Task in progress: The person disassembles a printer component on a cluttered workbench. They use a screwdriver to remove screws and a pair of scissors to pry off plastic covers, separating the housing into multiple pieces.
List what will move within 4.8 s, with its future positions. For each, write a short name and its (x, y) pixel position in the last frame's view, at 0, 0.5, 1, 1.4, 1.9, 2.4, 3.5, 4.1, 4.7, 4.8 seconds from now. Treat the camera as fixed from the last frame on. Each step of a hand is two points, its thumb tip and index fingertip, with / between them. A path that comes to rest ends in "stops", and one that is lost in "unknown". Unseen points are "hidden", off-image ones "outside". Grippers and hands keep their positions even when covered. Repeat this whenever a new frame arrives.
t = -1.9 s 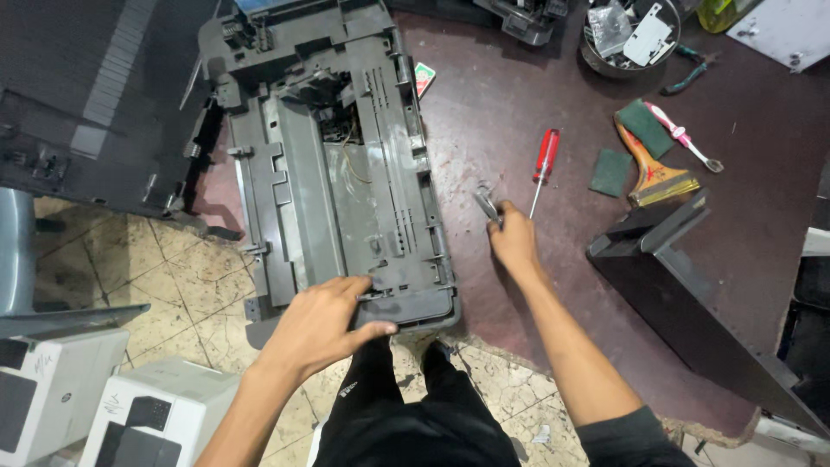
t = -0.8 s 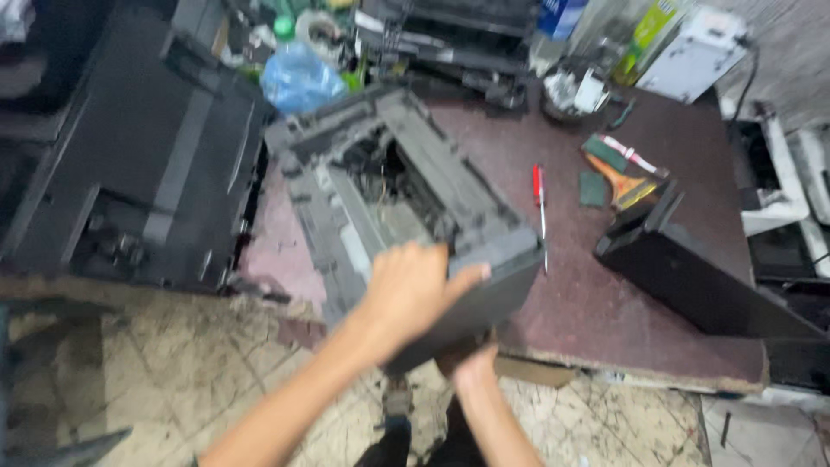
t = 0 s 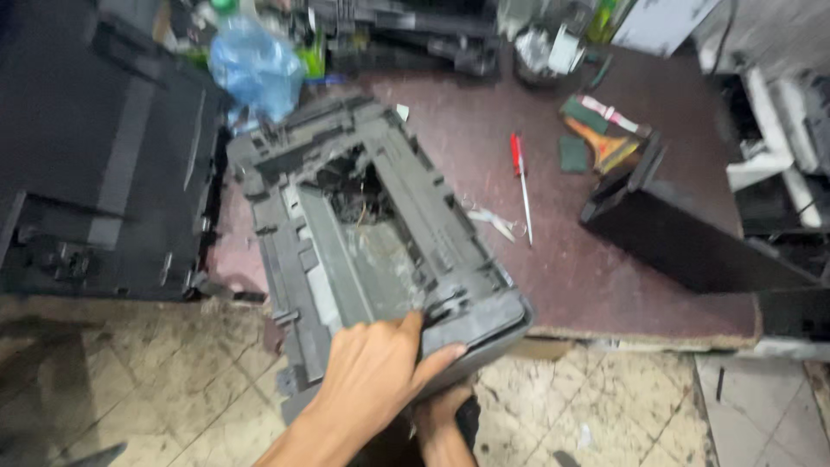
printer body with metal chassis: (370, 246) (348, 157) (316, 163) (318, 159) (312, 145) (301, 140) (317, 141) (330, 129) (350, 161) (354, 164)
metal scissors: (493, 221) (493, 221) (493, 221) (489, 215) (453, 257) (394, 269) (386, 251) (388, 227) (419, 272) (420, 272)
dark plastic side cover: (460, 366) (361, 304) (320, 177) (321, 166) (316, 149) (306, 141) (321, 141) (333, 129) (353, 161) (357, 164)
gray plastic top cover frame: (370, 240) (369, 141) hidden hidden hidden hidden hidden hidden hidden hidden
left hand: (461, 344)/(409, 336) (361, 190)/(332, 224) (316, 28)/(286, 60) (298, 13)/(272, 50) outside/(269, 10) outside outside/(279, 3) outside (337, 39)/(286, 9) (343, 49)/(291, 18)
right hand: (474, 358)/(435, 326) (467, 362)/(462, 348) (466, 222)/(471, 206) (486, 241)/(494, 221) (446, 265)/(447, 249) (403, 266)/(380, 269) (383, 246)/(375, 240) (392, 236)/(387, 217) (421, 291)/(420, 279) (421, 282)/(415, 276)

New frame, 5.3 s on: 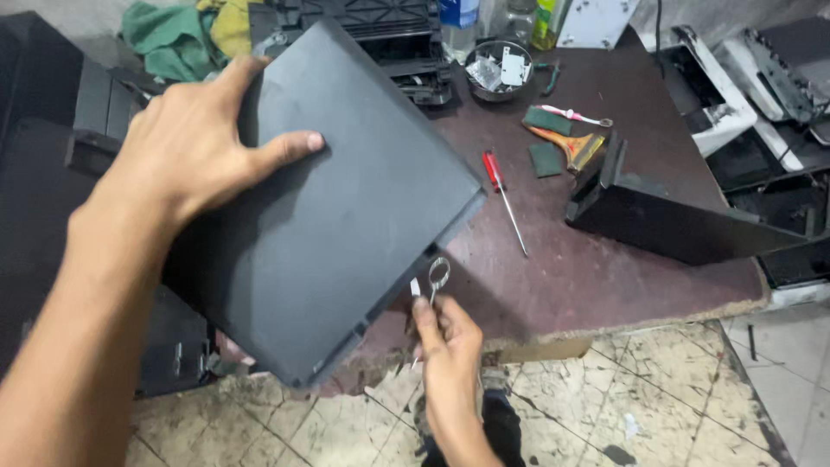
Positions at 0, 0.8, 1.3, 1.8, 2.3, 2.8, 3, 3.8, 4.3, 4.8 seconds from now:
printer body with metal chassis: (327, 208) (288, 197) (284, 198) (294, 191) (284, 196) (286, 201) (295, 195) (286, 247) (318, 247) (357, 248)
metal scissors: (429, 296) (415, 232) (412, 243) (463, 251) (419, 238) (429, 241) (446, 234) (455, 285) (482, 261) hidden
dark plastic side cover: (327, 208) (297, 180) (293, 184) (300, 179) (295, 178) (308, 192) (314, 187) (296, 243) (320, 242) (367, 255)
left hand: (322, 145)/(255, 59) (277, 105)/(217, 32) (279, 109)/(209, 44) (282, 96)/(218, 26) (273, 98)/(206, 43) (288, 122)/(222, 54) (292, 116)/(218, 52) (47, 339)/(72, 266) (104, 315)/(142, 295) (124, 301)/(207, 324)
right hand: (418, 304)/(412, 314) (408, 241)/(400, 231) (404, 239)/(391, 230) (456, 245)/(436, 244) (408, 236)/(406, 230) (419, 241)/(416, 232) (434, 243)/(431, 244) (454, 278)/(449, 268) (474, 279)/(470, 275) (508, 261)/(495, 256)

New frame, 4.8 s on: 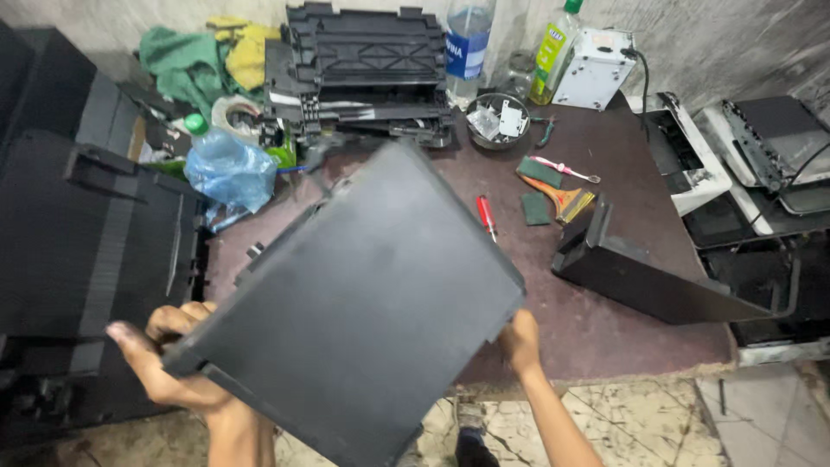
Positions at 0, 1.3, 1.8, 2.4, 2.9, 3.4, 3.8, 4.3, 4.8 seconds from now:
printer body with metal chassis: (353, 292) (373, 312) (374, 309) (376, 299) (372, 302) (384, 300) (380, 303) (326, 321) (350, 317)
metal scissors: hidden (501, 320) (501, 320) (501, 320) (501, 320) (504, 300) (491, 303) (516, 341) (517, 349)
dark plastic side cover: (363, 305) (442, 430) (443, 440) (438, 424) (426, 427) (456, 418) (456, 417) (439, 431) (451, 437)
gray plastic top cover frame: (296, 223) (372, 306) (373, 303) (374, 293) (371, 297) (383, 298) (376, 301) (319, 313) (343, 310)
dark plastic rear panel: hidden hidden hidden hidden hidden hidden (452, 294) (403, 315) (413, 310)
left hand: (115, 337)/(195, 362) (337, 444)/(360, 416) outside/(360, 423) outside/(347, 427) outside/(336, 436) (457, 437)/(417, 394) (432, 393)/(404, 379) (353, 456)/(350, 440) (373, 456)/(368, 438)
right hand: (497, 309)/(485, 302) (556, 345)/(525, 334) (524, 373)/(514, 332) (482, 397)/(485, 359) (476, 387)/(477, 343) (496, 316)/(496, 300) (494, 327)/(488, 318) (483, 367)/(476, 361) (490, 378)/(479, 371)

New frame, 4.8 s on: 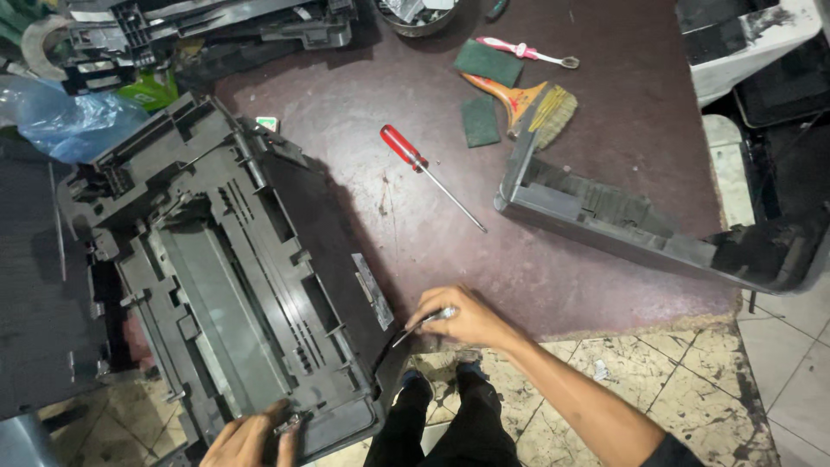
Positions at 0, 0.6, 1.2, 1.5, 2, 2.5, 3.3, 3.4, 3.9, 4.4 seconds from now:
printer body with metal chassis: (233, 292) (233, 284) (236, 288) (232, 296) (221, 299) (198, 295) (198, 295) (198, 295) (198, 295) (259, 247)
metal scissors: (421, 322) (408, 311) (417, 315) (407, 308) (443, 213) (481, 209) stops
dark plastic side cover: (379, 396) (387, 406) (388, 412) (385, 422) (341, 438) (399, 346) outside outside (427, 41) (532, 64)
gray plastic top cover frame: (220, 285) (222, 279) (223, 278) (225, 292) (209, 293) (184, 293) (184, 293) (184, 293) (184, 293) (270, 237)
dark plastic rear panel: (337, 259) (337, 253) (338, 252) (334, 242) hidden hidden hidden hidden hidden hidden
dark plastic side cover: (635, 233) (635, 233) (635, 233) (635, 233) (635, 233) (635, 233) (635, 233) (635, 233) (635, 233) (566, 233)
left hand: (288, 424)/(281, 407) (318, 438)/(287, 406) (339, 460)/(295, 403) (337, 464)/(295, 402) (350, 438)/(306, 388) (299, 413)/(247, 386) outside outside (103, 258)/outside (134, 196)/(85, 127)
right hand: (425, 332)/(412, 324) (415, 327)/(402, 322) (424, 329)/(413, 325) (426, 324)/(408, 314) (442, 222)/(436, 195) (448, 329)/(452, 257) (530, 432)/(504, 398) (581, 440)/(563, 394) (539, 88)/outside (645, 138)/(646, 84)

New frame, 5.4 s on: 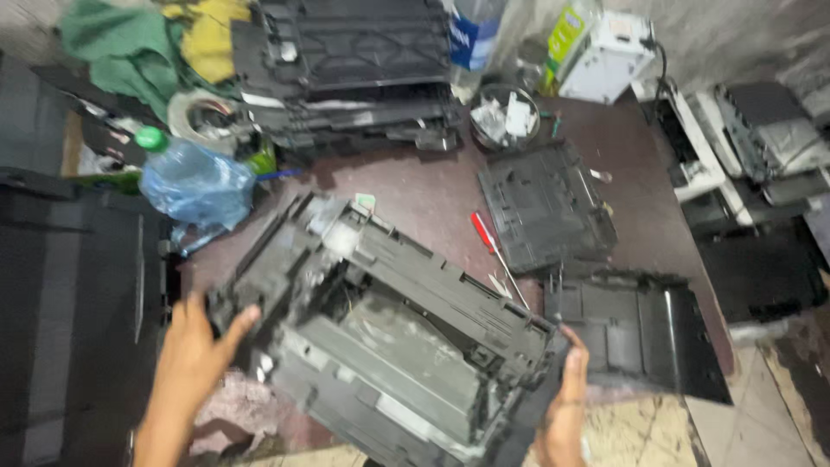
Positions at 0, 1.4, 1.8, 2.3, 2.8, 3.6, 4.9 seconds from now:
printer body with metal chassis: (396, 350) (410, 343) (410, 343) (410, 343) (410, 343) (410, 343) (419, 337)
gray plastic top cover frame: (386, 337) (406, 343) (401, 344) (413, 311) (495, 200) (578, 224) (576, 208)
dark plastic rear panel: hidden hidden hidden hidden (440, 248) (423, 243) (417, 234)
left hand: (254, 312)/(201, 287) (263, 372)/(243, 327) (250, 378)/(227, 331) (243, 311)/(230, 288) (290, 138)/(329, 120) (375, 254)/(373, 246) (375, 239)/(374, 234)
right hand: (576, 352)/(560, 332) (547, 316)/(557, 271) (554, 310)/(562, 262) (575, 271)/(572, 233) (688, 206)/(648, 205) (689, 229)/(667, 230) (431, 312)/(394, 265)

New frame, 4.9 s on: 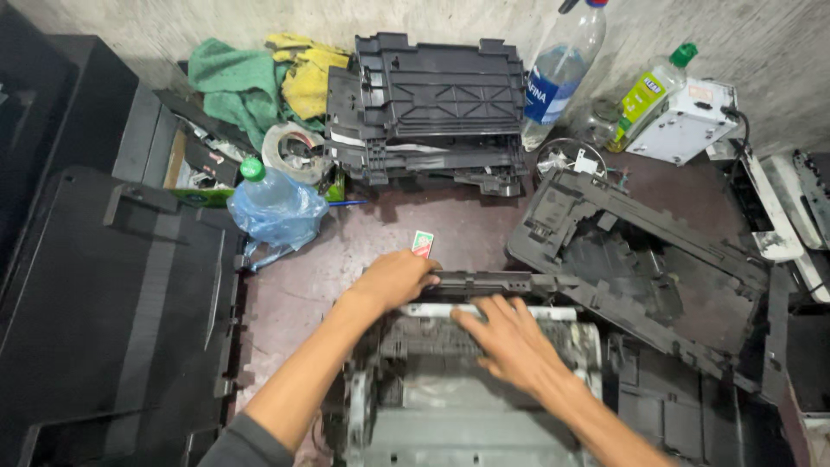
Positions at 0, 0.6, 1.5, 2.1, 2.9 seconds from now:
printer body with metal chassis: (473, 389) (457, 410) (457, 392) stops
dark plastic rear panel: (480, 283) (445, 264) (431, 274) stops
thin tan rubber bands: (388, 380) (388, 380) (388, 380) (454, 347) (258, 360)
left hand: (435, 280)/(434, 275) (406, 258)/(409, 252) (362, 284)/(360, 248) (329, 417)/(332, 384) (232, 379)/(250, 379)
right hand: (486, 363)/(454, 311) (493, 392)/(451, 359) (422, 404)/(419, 391) (472, 391)/(464, 387) (359, 435)/(343, 420)

